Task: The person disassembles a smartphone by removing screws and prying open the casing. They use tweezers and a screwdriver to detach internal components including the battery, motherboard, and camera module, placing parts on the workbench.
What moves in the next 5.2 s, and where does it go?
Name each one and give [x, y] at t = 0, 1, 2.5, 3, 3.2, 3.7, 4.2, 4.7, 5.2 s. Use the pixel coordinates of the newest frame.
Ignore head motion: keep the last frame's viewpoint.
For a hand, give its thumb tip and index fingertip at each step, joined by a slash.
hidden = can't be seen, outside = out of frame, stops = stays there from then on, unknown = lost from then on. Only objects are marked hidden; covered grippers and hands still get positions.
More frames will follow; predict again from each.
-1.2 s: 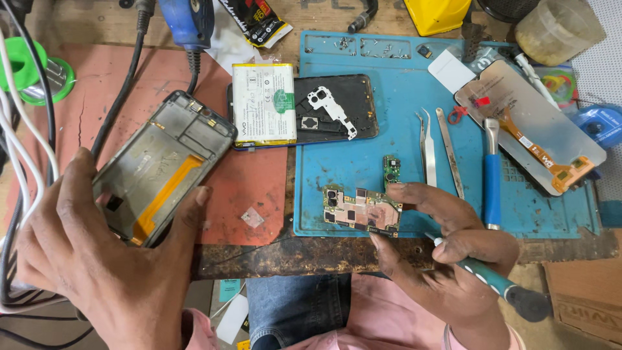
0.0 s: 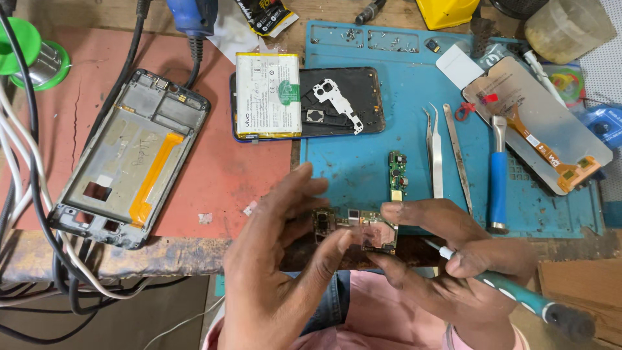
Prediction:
phone motherboard with copper shield: [356, 229] [343, 218] [343, 218] [342, 216] [335, 212] [322, 200] stops
green and white screwdriver: [505, 286] [518, 263] [491, 276] [540, 258] [585, 213] [487, 250] [517, 261] [578, 278] [527, 238]
thin black antenna cable: hidden hidden hidden hidden hidden hidden hidden [428, 297] [441, 300]
left hand: [338, 240]/[303, 178] [322, 226]/[322, 186] [324, 228]/[324, 191] [319, 225]/[318, 187] [312, 219]/[309, 181] [297, 211]/[279, 163] [303, 210]/[293, 169] stops
right hand: [387, 266]/[446, 247] [502, 259]/[494, 238] [470, 273]/[458, 238] [560, 276]/[546, 235] [533, 259]/[537, 235] [418, 260]/[460, 255] [441, 260]/[475, 258] [449, 282]/[481, 270] [475, 282]/[529, 261]

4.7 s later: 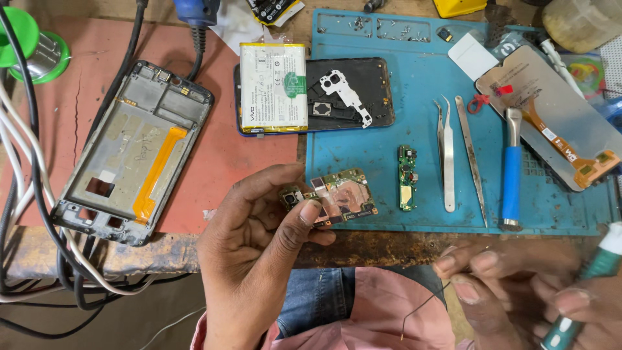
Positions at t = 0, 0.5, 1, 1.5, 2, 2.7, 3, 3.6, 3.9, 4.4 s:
phone motherboard with copper shield: [331, 197] [332, 199] [334, 199] [336, 202] [337, 203] [339, 205] [341, 206] stops
green and white screwdriver: [593, 277] [542, 236] [540, 245] [538, 245] [532, 233] [543, 126] [594, 177] [485, 294] [474, 288] [469, 282]
thin black antenna cable: [435, 295] [451, 298] [453, 296] [443, 291] [449, 220] [456, 129] [496, 158] stops
left hand: [307, 209]/[298, 166] [310, 208]/[300, 168] [312, 210]/[302, 174] [315, 212]/[305, 175] [314, 216]/[306, 178] [317, 215]/[310, 178] stops
right hand: [457, 279]/[491, 268] [485, 280]/[542, 260] [485, 272]/[539, 259] [478, 266]/[533, 256] [447, 244]/[516, 240] [479, 131]/[522, 139] [567, 180]/[569, 138] [452, 277]/[471, 255] [447, 271]/[465, 257] [444, 276]/[462, 254]

